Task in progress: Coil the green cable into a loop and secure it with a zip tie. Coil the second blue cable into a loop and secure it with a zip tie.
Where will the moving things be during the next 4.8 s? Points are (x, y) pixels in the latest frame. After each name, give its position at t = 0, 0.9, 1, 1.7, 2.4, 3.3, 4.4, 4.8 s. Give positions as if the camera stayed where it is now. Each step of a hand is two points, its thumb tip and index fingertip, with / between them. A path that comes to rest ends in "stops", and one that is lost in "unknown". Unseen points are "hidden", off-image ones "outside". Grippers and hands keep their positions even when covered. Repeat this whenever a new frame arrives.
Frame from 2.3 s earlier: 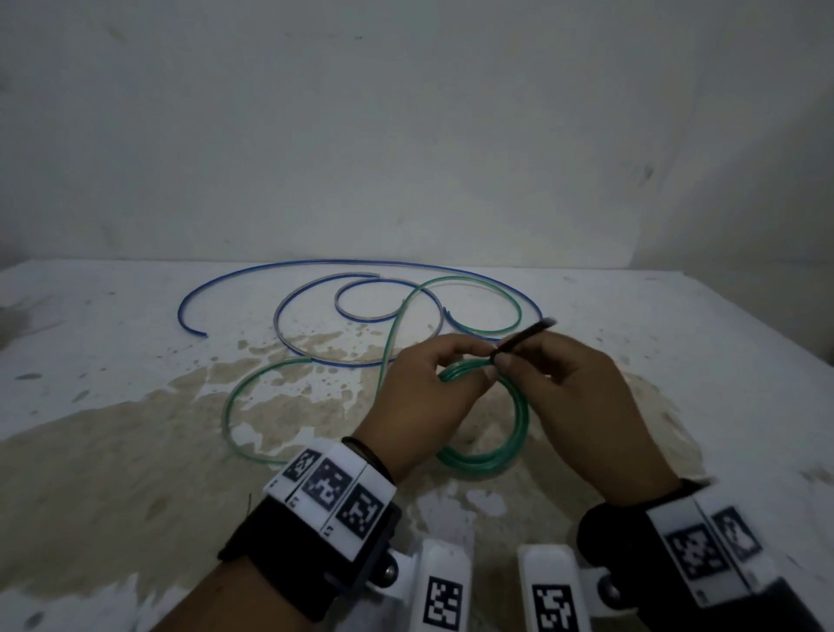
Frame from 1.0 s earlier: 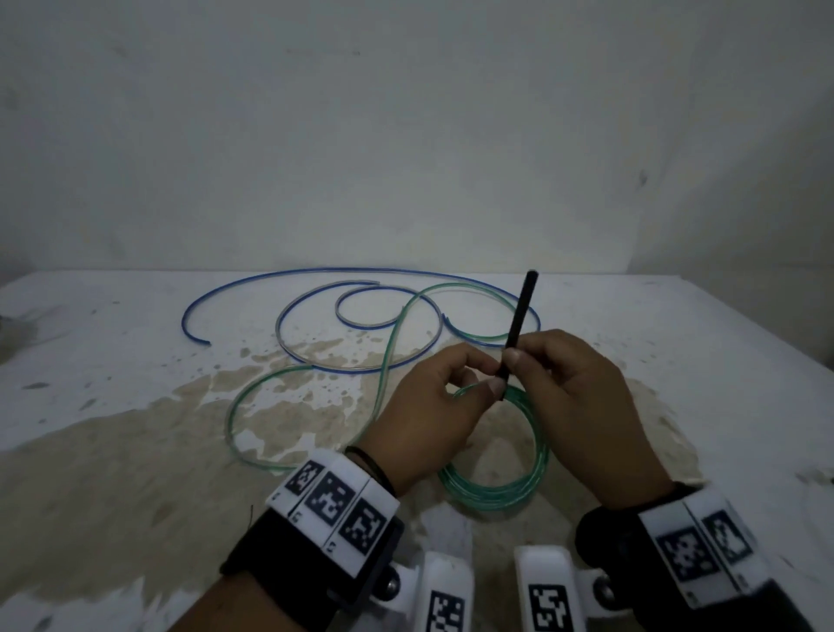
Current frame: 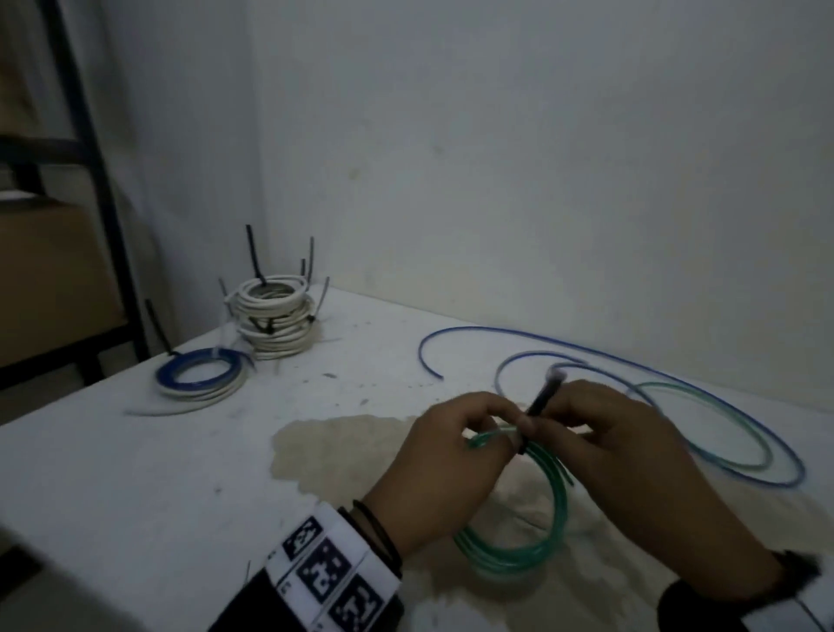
coiled green cable: (513, 506) (220, 399) (197, 367) (206, 368) (206, 360) stops
black zip tie: (540, 405) (134, 348) (107, 323) (153, 329) (172, 319) hidden hidden hidden
blue cable: (560, 365) (560, 365) (560, 365) (560, 365) (560, 365) (550, 404) (500, 266) (503, 270)
left hand: (516, 426)/(528, 426) (171, 379)/(185, 371) (147, 354)/(157, 348) (170, 352)/(160, 371) (351, 345)/(349, 351) (515, 403)/(512, 400) (544, 178)/(552, 182) (534, 89)/(542, 83)
right hand: (513, 420)/(526, 434) (250, 365)/(241, 379) (273, 373)/(271, 393) (324, 405)/(314, 419) (482, 418)/(482, 441) (675, 477)/(685, 514) (626, 460)/(629, 410) (600, 384)/(603, 408)

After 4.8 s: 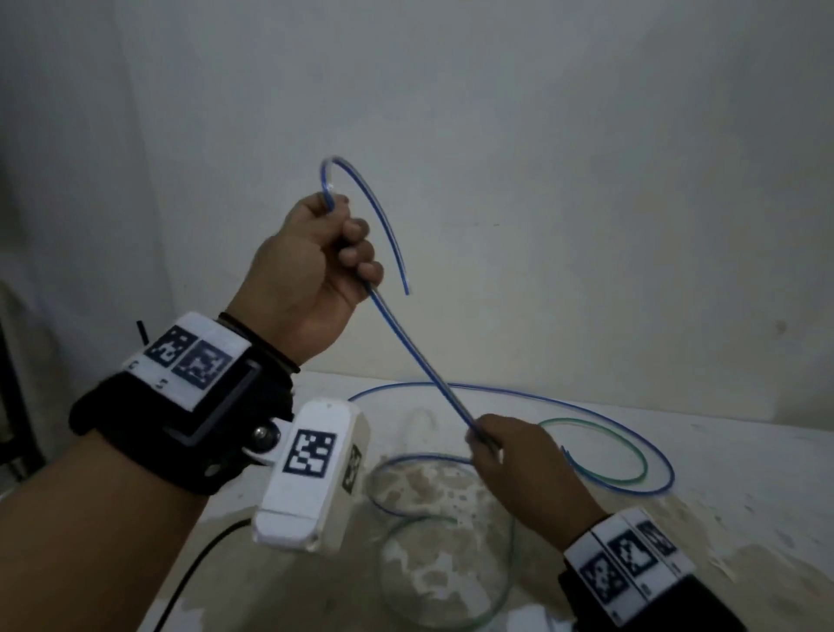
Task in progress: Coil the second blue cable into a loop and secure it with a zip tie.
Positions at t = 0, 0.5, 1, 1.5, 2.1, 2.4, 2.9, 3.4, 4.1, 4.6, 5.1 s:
blue cable: (397, 332) (389, 385) (420, 426) (490, 411) (507, 409) (510, 405) (476, 427) (426, 398) (428, 402) (396, 395) (359, 345)
left hand: (345, 204)/(342, 203) (305, 235)/(320, 243) (414, 299)/(434, 303) (417, 327)/(437, 321) (448, 449)/(461, 438) (453, 391)/(476, 383) (433, 367)/(455, 372) (407, 359)/(449, 377) (424, 354)/(441, 362) (368, 331)/(376, 326) (249, 261)/(252, 264)
right hand: (468, 435)/(475, 457) (594, 419)/(602, 435) (521, 392)/(490, 343) (478, 349)/(469, 376) (538, 300)/(510, 318) (530, 340)/(503, 342) (479, 368)/(461, 392) (438, 406)/(446, 455) (442, 431)/(431, 454) (422, 477)/(396, 470) (510, 363)/(516, 369)

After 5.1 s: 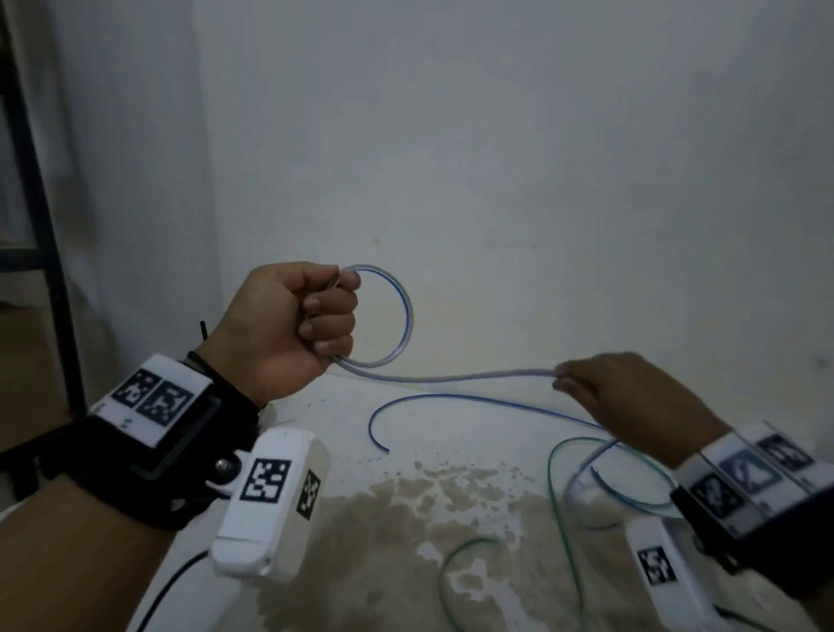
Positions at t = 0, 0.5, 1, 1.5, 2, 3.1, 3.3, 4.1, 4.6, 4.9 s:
blue cable: (391, 354) (435, 322) (413, 341) (436, 358) (450, 375) (502, 386) (513, 379) (598, 395) (540, 455) (551, 458)
left hand: (341, 279)/(342, 281) (381, 335)/(400, 358) (436, 367)/(442, 393) (468, 374)/(488, 377) (467, 364)/(492, 356) (485, 388)/(485, 389) (546, 440)/(544, 460) (468, 429)/(458, 432) (477, 375)/(483, 350) (504, 377)/(514, 367)
right hand: (553, 381)/(556, 387) (500, 282)/(502, 300) (485, 309)/(479, 317) (511, 332)/(493, 333) (481, 383)/(466, 369) (507, 371)/(490, 384) (536, 352)/(519, 361) (667, 370)/(631, 373) (584, 438)/(557, 459) (561, 441)/(555, 489)

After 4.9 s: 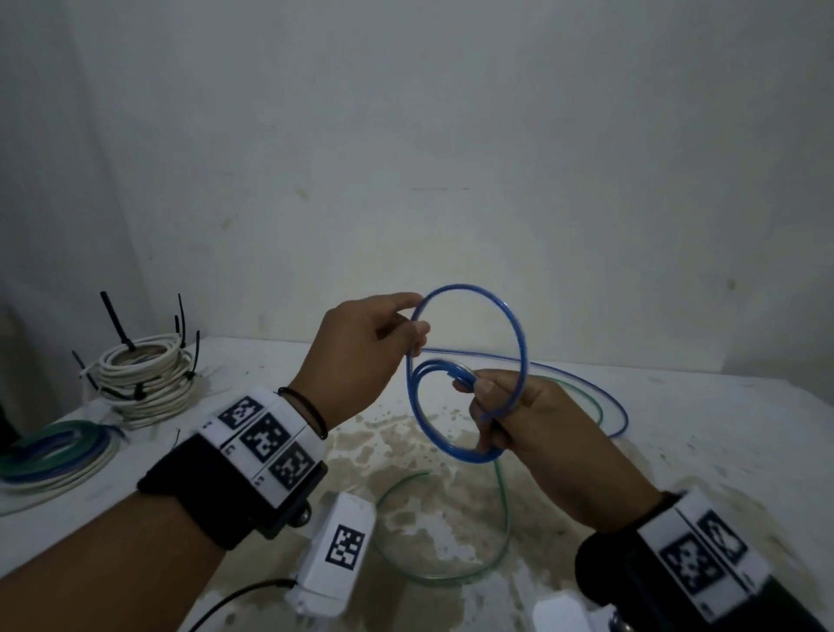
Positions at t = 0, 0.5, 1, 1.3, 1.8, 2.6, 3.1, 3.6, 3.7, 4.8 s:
blue cable: (463, 391) (467, 424) (467, 455) (466, 441) (480, 467) (572, 512) (647, 570) (620, 558) (617, 552) (540, 479)
white zip tie: hidden hidden hidden hidden hidden hidden outside hidden hidden (600, 465)
left hand: (416, 317)/(427, 306) (459, 352)/(478, 344) (465, 394)/(479, 393) (448, 385)/(460, 385) (463, 409)/(479, 414) (553, 435)/(566, 467) (625, 477)/(655, 488) (593, 486)/(612, 490) (588, 484)/(608, 487) (501, 431)/(520, 429)
right hand: (470, 373)/(463, 420) (473, 383)/(462, 406) (482, 387)/(471, 406) (494, 389)/(470, 379) (489, 398)/(464, 400) (588, 438)/(574, 451) (638, 472)/(649, 499) outside outside (604, 486)/(604, 503)

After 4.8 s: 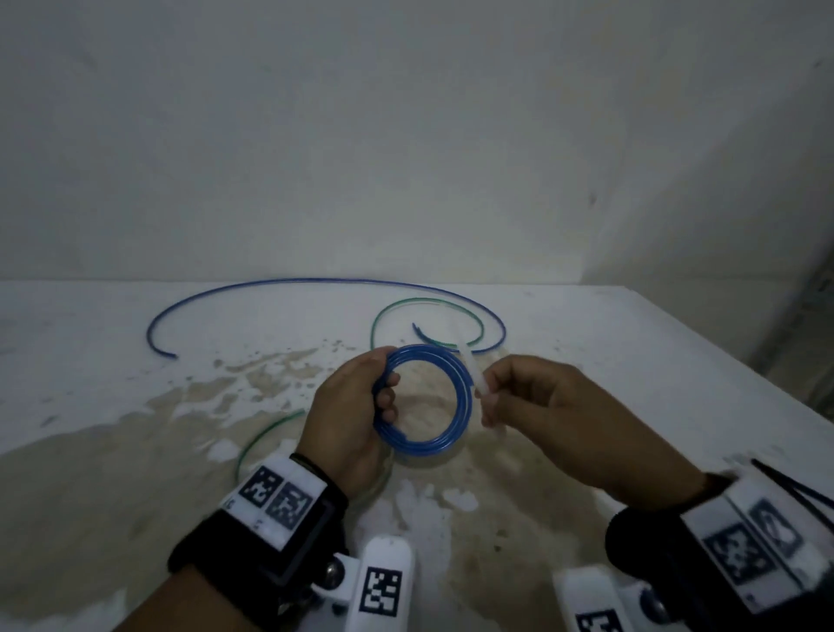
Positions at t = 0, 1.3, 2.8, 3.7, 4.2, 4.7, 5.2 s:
blue cable: (422, 399) (391, 399) (410, 435) (410, 422) (422, 425) (413, 419) (435, 427)
white zip tie: (477, 375) (367, 346) (423, 377) (430, 354) (431, 352) (435, 358) (428, 372)
left hand: (380, 355)/(401, 350) (361, 352)/(376, 333) (405, 365)/(419, 363) (409, 367)/(429, 379) (425, 362)/(431, 353) (421, 359)/(422, 358) (406, 363)/(419, 377)
right hand: (482, 396)/(480, 412) (397, 362)/(403, 388) (425, 345)/(426, 349) (420, 355)/(411, 371) (425, 349)/(417, 358) (420, 357)/(418, 352) (437, 357)/(430, 366)

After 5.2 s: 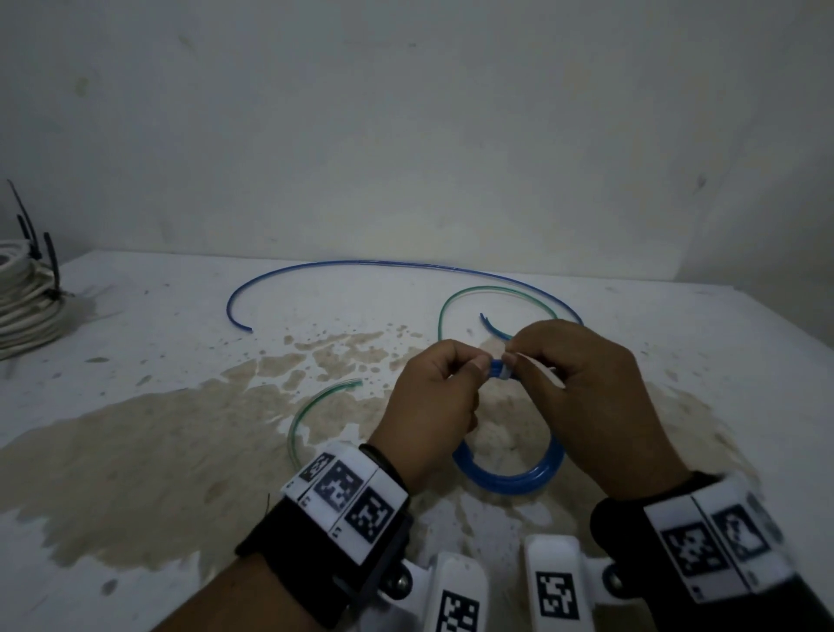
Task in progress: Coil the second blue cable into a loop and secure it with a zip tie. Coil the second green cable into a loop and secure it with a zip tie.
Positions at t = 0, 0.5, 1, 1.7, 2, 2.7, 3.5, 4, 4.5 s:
blue cable: (508, 430) (499, 439) (480, 436) (127, 535) outside outside outside stops
white zip tie: (506, 369) (521, 369) (537, 345) (172, 391) outside outside outside outside outside
left hand: (479, 357)/(493, 373) (477, 367)/(483, 386) (503, 355)/(505, 365) (120, 416)/(144, 425) outside outside outside outside (89, 311)/(104, 303)
right hand: (516, 353)/(507, 362) (514, 363)/(508, 378) (511, 347)/(501, 357) (122, 408)/(135, 435) outside outside outside outside (456, 344)/(447, 365)

